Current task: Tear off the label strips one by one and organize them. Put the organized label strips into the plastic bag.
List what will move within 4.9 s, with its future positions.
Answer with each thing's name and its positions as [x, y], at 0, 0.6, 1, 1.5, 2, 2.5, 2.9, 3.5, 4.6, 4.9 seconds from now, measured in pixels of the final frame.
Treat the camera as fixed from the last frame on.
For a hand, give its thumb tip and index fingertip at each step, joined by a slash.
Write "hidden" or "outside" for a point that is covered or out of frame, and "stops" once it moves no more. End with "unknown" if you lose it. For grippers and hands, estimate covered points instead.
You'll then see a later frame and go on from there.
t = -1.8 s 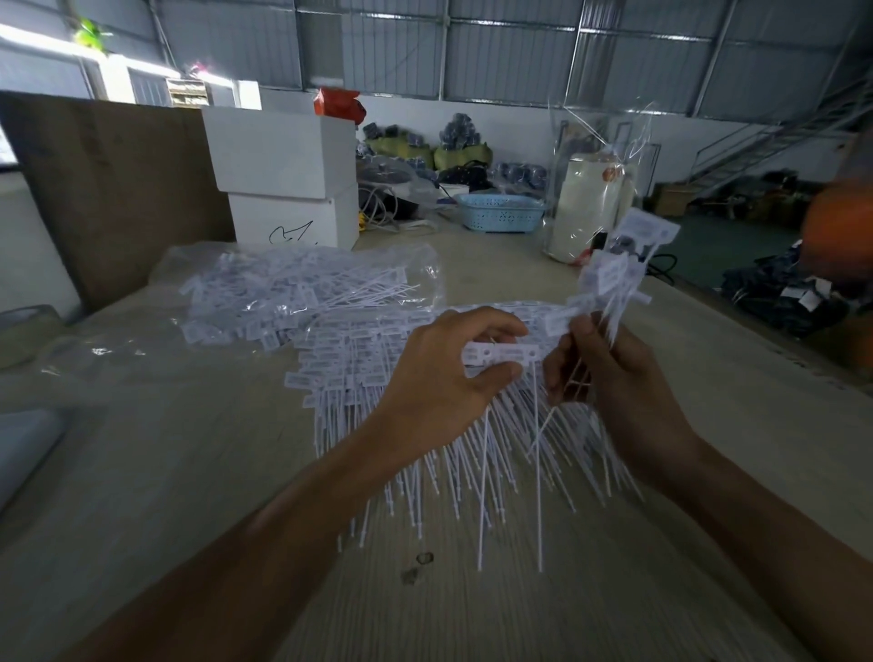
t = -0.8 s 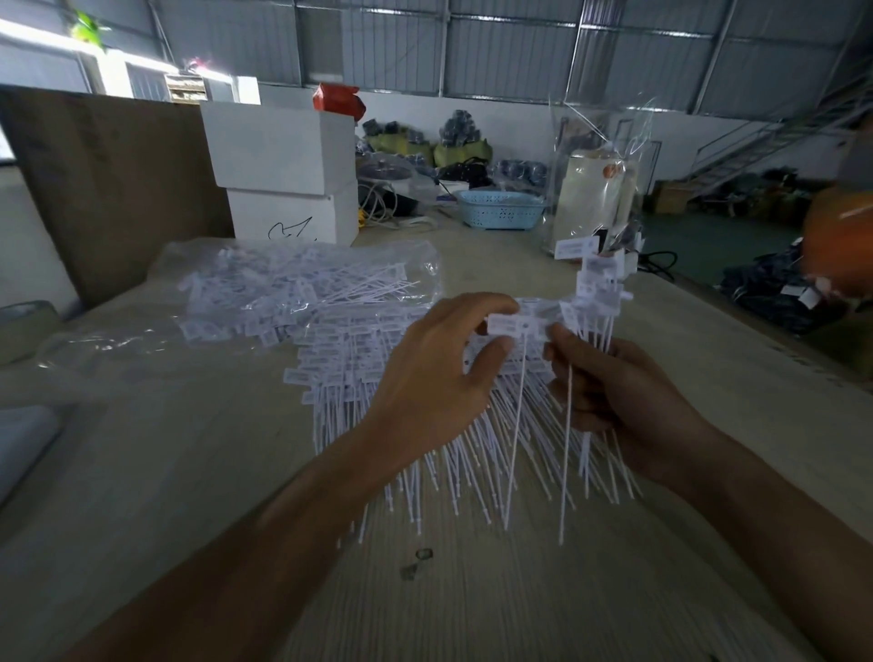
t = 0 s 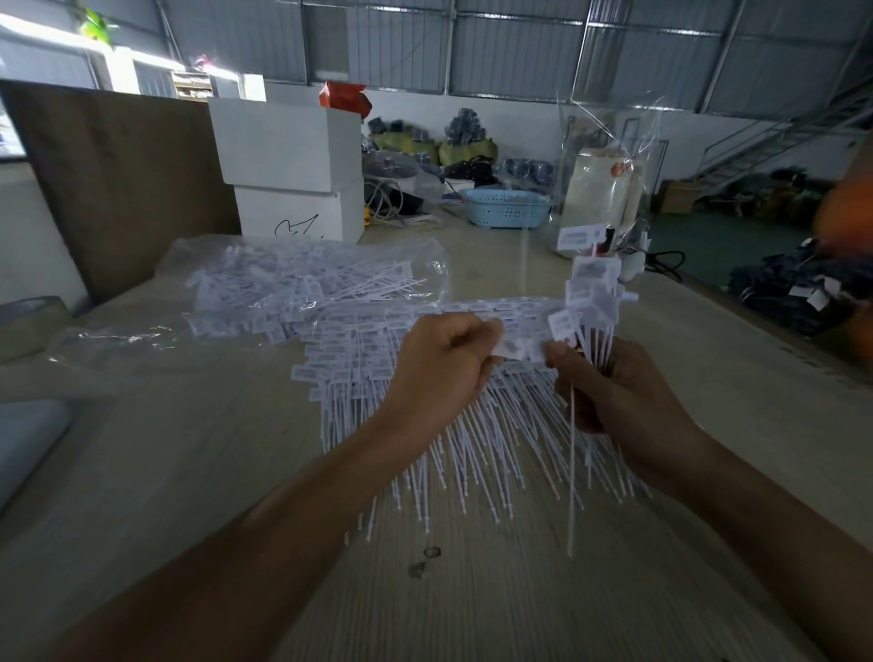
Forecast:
bunch of white label ties: [592, 314] [590, 325] [564, 333] [536, 379] [552, 373] [553, 395] [526, 375] [497, 360] [274, 247] hidden
clear plastic bag of labels: [286, 288] [286, 288] [286, 288] [286, 288] [286, 288] [286, 288] [286, 288] [286, 288] [262, 254] [249, 257]
left hand: [496, 323]/[496, 368] [493, 333]/[510, 327] [517, 304]/[511, 300] [532, 319]/[555, 319] [547, 337]/[559, 321] [595, 379]/[583, 349] [522, 337]/[516, 355] [478, 301]/[490, 313] [260, 160]/[263, 141] [259, 160]/[258, 132]
right hand: [552, 344]/[557, 387] [568, 319]/[547, 355] [546, 337]/[547, 393] [501, 414]/[494, 344] [506, 402]/[529, 342] [528, 421]/[516, 373] [501, 412]/[496, 355] [527, 387]/[541, 414] [287, 254]/[285, 259] [247, 250]/[258, 246]

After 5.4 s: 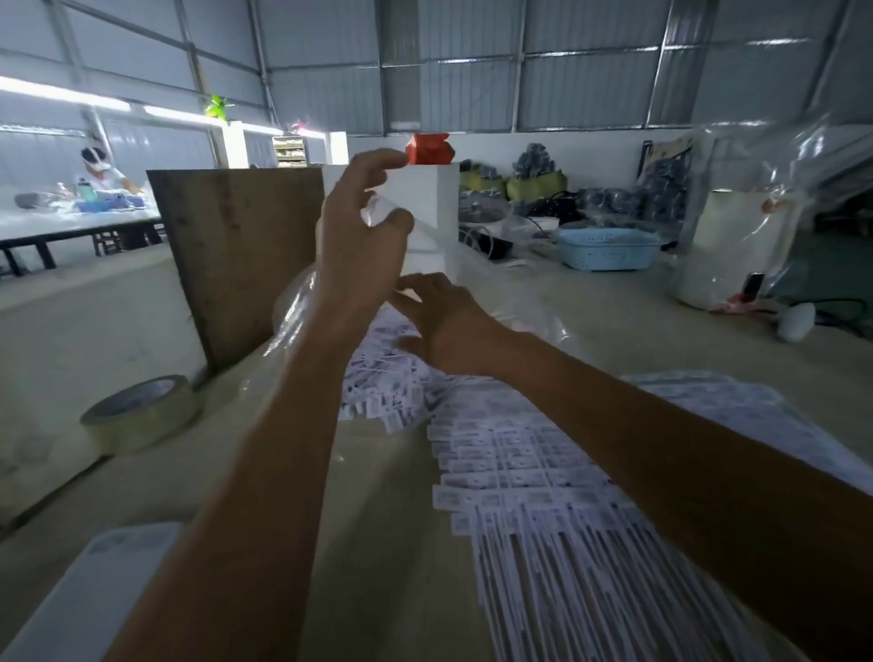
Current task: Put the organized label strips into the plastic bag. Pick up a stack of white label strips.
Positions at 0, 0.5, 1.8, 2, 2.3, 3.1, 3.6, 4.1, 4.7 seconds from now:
clear plastic bag of labels: [402, 334] [460, 398] stops
long strip of white label ties: hidden hidden [611, 378] [683, 387] [630, 316] [630, 413] [564, 395] [567, 446] [561, 503]
left hand: [399, 225]/[405, 162] [528, 347]/[556, 318] [594, 390]/[587, 354] [668, 391]/[675, 350] [618, 351]/[601, 312] [637, 403]/[599, 363] [602, 395]/[581, 368] [626, 455]/[611, 438] [747, 520]/[734, 445]
right hand: [393, 337]/[387, 286] [699, 483]/[669, 440] [837, 405]/[849, 354] [821, 428]/[854, 358] outside outside/[835, 394] outside/[814, 367] outside/[847, 380] [827, 487]/[813, 497]

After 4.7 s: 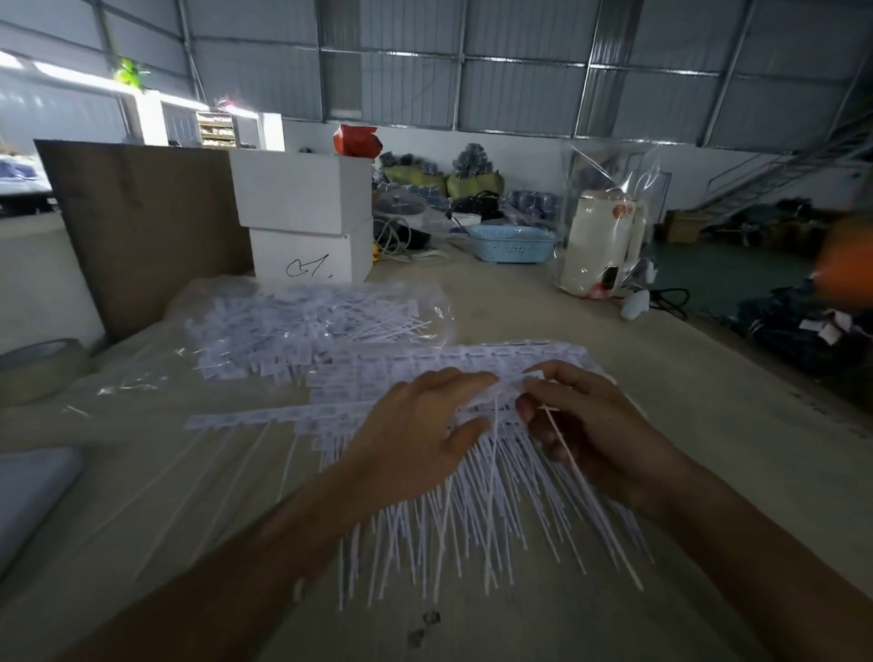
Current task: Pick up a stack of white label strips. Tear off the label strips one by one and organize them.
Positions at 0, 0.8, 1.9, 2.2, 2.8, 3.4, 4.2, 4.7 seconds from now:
long strip of white label ties: [371, 408] [387, 418] [382, 404] [393, 397] [390, 404] [391, 408] stops
bunch of white label ties: hidden hidden hidden hidden hidden hidden [579, 363] [557, 389]
left hand: [493, 413]/[497, 368] [490, 393]/[491, 398] [504, 395]/[502, 359] [496, 401]/[506, 355] [480, 401]/[486, 393] [484, 397]/[490, 394] [494, 399]/[511, 362] [485, 391]/[513, 351]
right hand: [525, 382]/[525, 392] [539, 387]/[524, 382] [550, 369]/[526, 371] [538, 383]/[533, 388] [542, 382]/[525, 372] [544, 384]/[525, 373] [551, 382]/[552, 317] [550, 385]/[533, 347]

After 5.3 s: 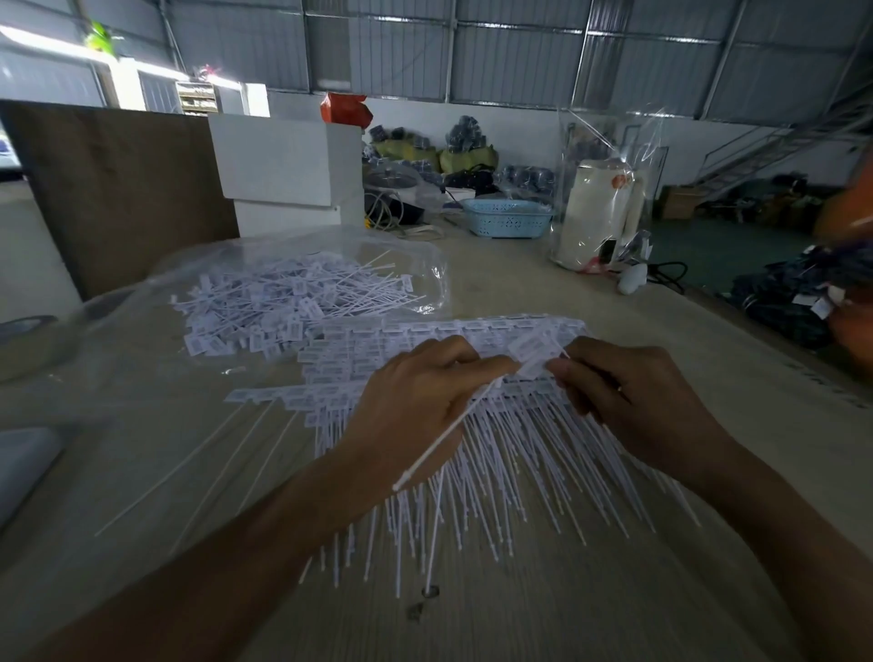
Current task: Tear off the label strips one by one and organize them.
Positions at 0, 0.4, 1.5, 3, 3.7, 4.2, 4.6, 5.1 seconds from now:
long strip of white label ties: [386, 385] [379, 402] [382, 388] [384, 389] [385, 389] [384, 385] [385, 379] [378, 381]
bunch of white label ties: [552, 348] [553, 336] [539, 334] [539, 340] [552, 333] [576, 313] [584, 310] [600, 302]
left hand: [470, 374]/[510, 359] [478, 378]/[510, 340] [472, 375]/[484, 363] [478, 359]/[496, 368] [479, 375]/[502, 338] [491, 361]/[495, 315] [489, 361]/[501, 321] [454, 359]/[474, 327]
right hand: [558, 355]/[577, 396] [558, 346]/[555, 381] [528, 363]/[515, 401] [532, 364]/[543, 415] [541, 351]/[532, 390] [562, 332]/[526, 349] [558, 338]/[523, 343] [575, 336]/[554, 338]

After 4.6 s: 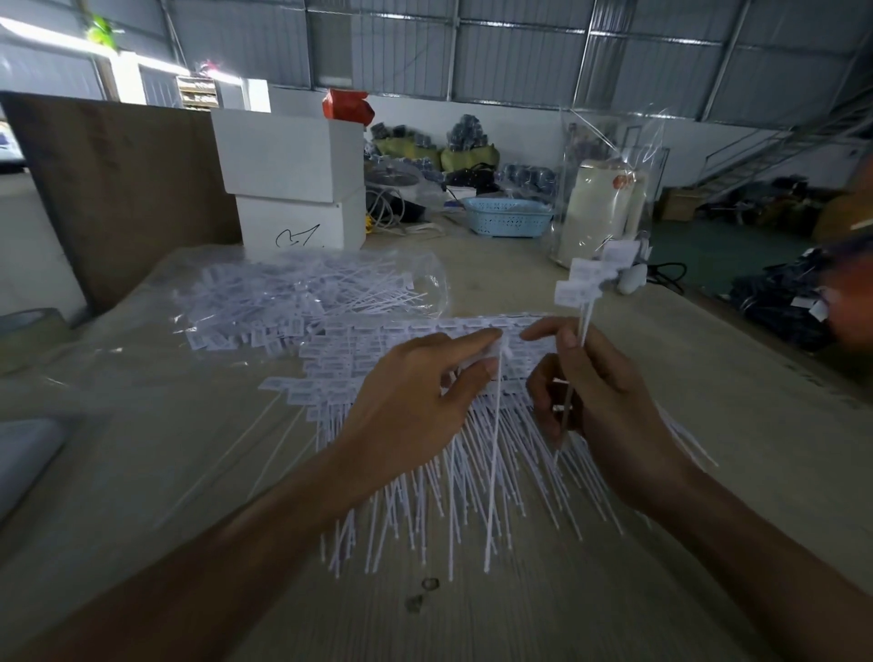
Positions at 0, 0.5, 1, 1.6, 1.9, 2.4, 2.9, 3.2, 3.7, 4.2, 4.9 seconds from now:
long strip of white label ties: [389, 374] [381, 376] [390, 371] [389, 370] [392, 370] [395, 370] [397, 374] [397, 374] [397, 371] [374, 380] [394, 406]
bunch of white label ties: [587, 307] [603, 300] [634, 316] [671, 305] [648, 325] [576, 344] [584, 342] [585, 345] [582, 346] [599, 325] [553, 353]
left hand: [492, 357]/[504, 318] [456, 355]/[477, 324] [480, 355]/[490, 327] [489, 355]/[496, 327] [466, 364]/[496, 327] [478, 366]/[488, 336] [484, 365]/[498, 339] [487, 370]/[499, 342] [497, 366]/[502, 340] [485, 375]/[493, 345] [504, 380]/[516, 347]
right hand: [560, 335]/[526, 339] [578, 333]/[556, 335] [605, 310]/[567, 335] [611, 297]/[585, 323] [595, 307]/[547, 320] [524, 358]/[517, 397] [537, 357]/[521, 382] [536, 361]/[524, 390] [550, 346]/[543, 404] [575, 325]/[561, 376] [522, 364]/[527, 414]

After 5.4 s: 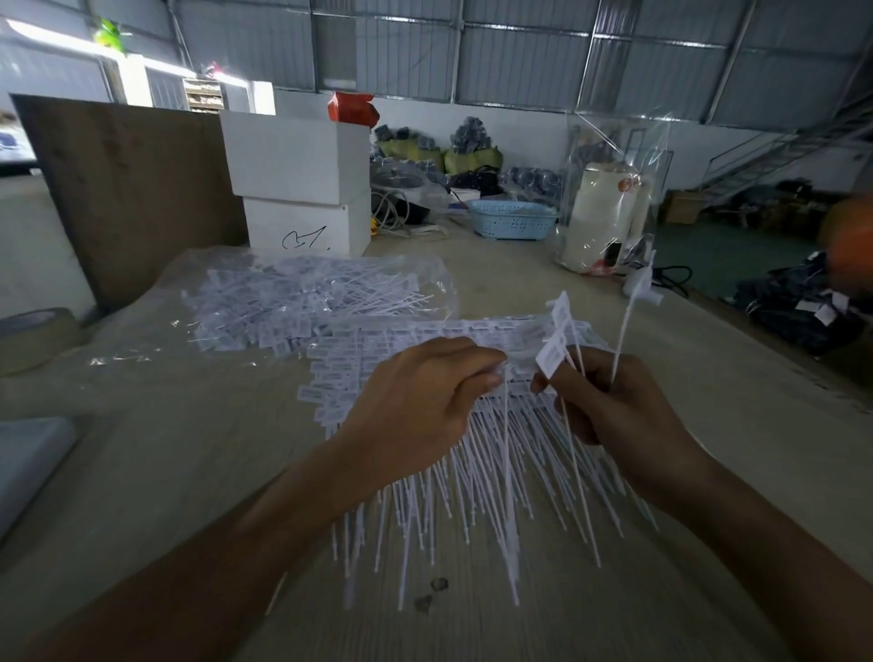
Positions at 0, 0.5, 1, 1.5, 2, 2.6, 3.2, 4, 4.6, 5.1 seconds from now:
long strip of white label ties: [423, 389] [427, 386] [444, 376] [428, 387] [445, 378] [461, 374] stops
bunch of white label ties: [578, 345] [577, 353] [585, 342] [542, 377] [594, 338] [587, 344] [592, 342] [589, 344] [588, 345] [574, 382]
left hand: [490, 366]/[503, 350] [481, 362]/[494, 382] [505, 372]/[517, 347] [461, 410]/[496, 387] [483, 374]/[508, 336] [518, 384]/[522, 337] [488, 365]/[495, 341] [487, 361]/[498, 355] [492, 360]/[509, 357] [505, 376]/[515, 352]
right hand: [550, 350]/[536, 394] [542, 367]/[535, 391] [556, 353]/[570, 407] [537, 384]/[538, 418] [548, 366]/[549, 397] [554, 355]/[543, 402] [555, 350]/[545, 400] [556, 366]/[543, 400] [550, 359]/[545, 402] [576, 374]/[566, 373]

